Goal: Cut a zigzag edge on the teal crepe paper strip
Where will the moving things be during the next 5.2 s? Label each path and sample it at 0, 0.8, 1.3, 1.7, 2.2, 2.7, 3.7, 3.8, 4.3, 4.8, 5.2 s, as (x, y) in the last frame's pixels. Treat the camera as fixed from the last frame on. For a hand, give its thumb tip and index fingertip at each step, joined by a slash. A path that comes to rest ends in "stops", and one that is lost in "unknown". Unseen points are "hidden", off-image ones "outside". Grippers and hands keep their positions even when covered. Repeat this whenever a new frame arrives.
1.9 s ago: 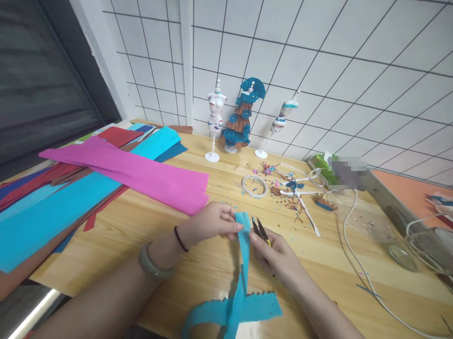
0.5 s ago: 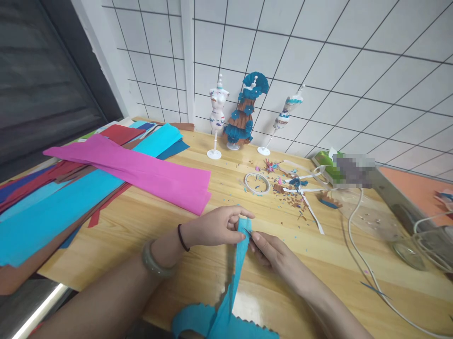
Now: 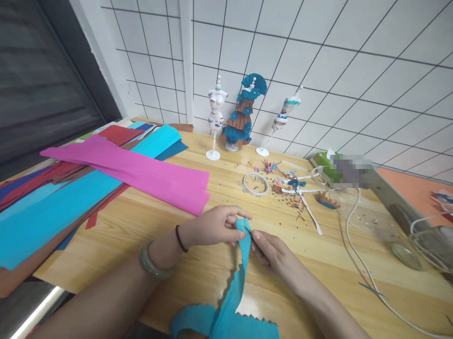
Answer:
teal crepe paper strip: (234, 294) (239, 293) (239, 293) (238, 293) (238, 292) (235, 293) (234, 293) (234, 293) (260, 298) (269, 300) (268, 300)
yellow and black thread snips: (255, 241) (257, 242) (258, 242) (255, 235) (266, 235) (255, 230) (251, 238) (251, 238) (252, 232) stops
left hand: (248, 238)/(252, 221) (248, 238)/(250, 220) (247, 239)/(249, 221) (246, 238)/(251, 217) (248, 232)/(249, 210) (247, 227)/(246, 201) (247, 236)/(250, 211) (248, 236)/(251, 212) (250, 237)/(251, 217) (250, 240)/(251, 222) (250, 240)/(252, 224)
right hand: (253, 230)/(256, 254) (253, 229)/(254, 251) (252, 229)/(249, 252) (253, 228)/(255, 251) (245, 237)/(251, 245) (252, 229)/(246, 245) (250, 230)/(252, 256) (250, 230)/(252, 255) (250, 230)/(239, 248) (251, 229)/(236, 244) (251, 227)/(235, 246)

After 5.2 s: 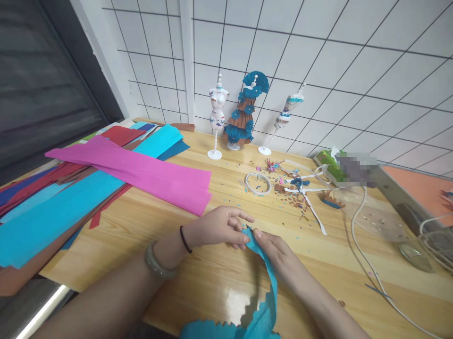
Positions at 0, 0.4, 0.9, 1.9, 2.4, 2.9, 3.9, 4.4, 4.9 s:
teal crepe paper strip: (271, 301) (272, 302) (253, 297) (240, 299) (239, 298) (248, 296) (226, 292) (252, 215) (318, 200)
yellow and black thread snips: (253, 232) (254, 231) (261, 240) (256, 240) (261, 225) (275, 218) stops
left hand: (252, 241)/(254, 224) (253, 238)/(254, 221) (252, 228)/(255, 208) (251, 239)/(259, 215) (249, 237)/(258, 213) (254, 239)/(256, 205) (267, 260)/(264, 215) (247, 235)/(252, 209) (243, 230)/(250, 211)
right hand: (253, 227)/(237, 246) (253, 227)/(241, 248) (258, 225)/(258, 251) (254, 230)/(256, 255) (263, 223)/(257, 238) (259, 229)/(254, 218) (281, 211)/(283, 201) (354, 188)/(358, 182) outside

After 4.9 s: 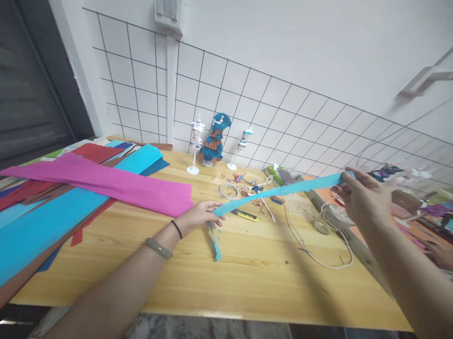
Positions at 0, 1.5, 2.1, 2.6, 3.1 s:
teal crepe paper strip: (265, 194) (280, 226) (282, 227) (285, 234) (277, 239)
left hand: (224, 220)/(227, 209) (217, 219)/(220, 215) (211, 211)/(219, 203) (214, 215)/(217, 205) (215, 220)/(220, 209)
right hand: (341, 174)/(346, 170) (346, 253)/(349, 249) (352, 247)/(356, 245) unknown

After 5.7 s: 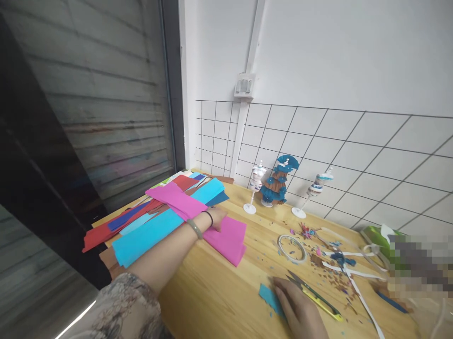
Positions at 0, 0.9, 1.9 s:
magenta crepe paper sheet: (200, 217) (198, 246) (204, 249)
left hand: (226, 225)/(225, 219) (206, 286)/(211, 286) (216, 258)/(220, 237)
right hand: (277, 290)/(272, 283) (278, 289)/(274, 283) (265, 297)/(265, 274)

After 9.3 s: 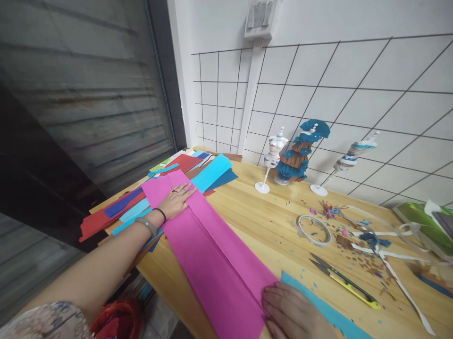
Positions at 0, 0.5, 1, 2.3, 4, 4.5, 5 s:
left hand: (187, 201)/(197, 188) (191, 204)/(205, 192) (192, 208)/(208, 194) (203, 222)/(214, 204) (208, 203)/(199, 189) (196, 185)/(188, 176) (196, 184)/(186, 173)
right hand: (270, 315)/(262, 304) (279, 314)/(265, 299) (281, 315)/(266, 303) (270, 305)/(263, 272) (263, 317)/(256, 289) unknown

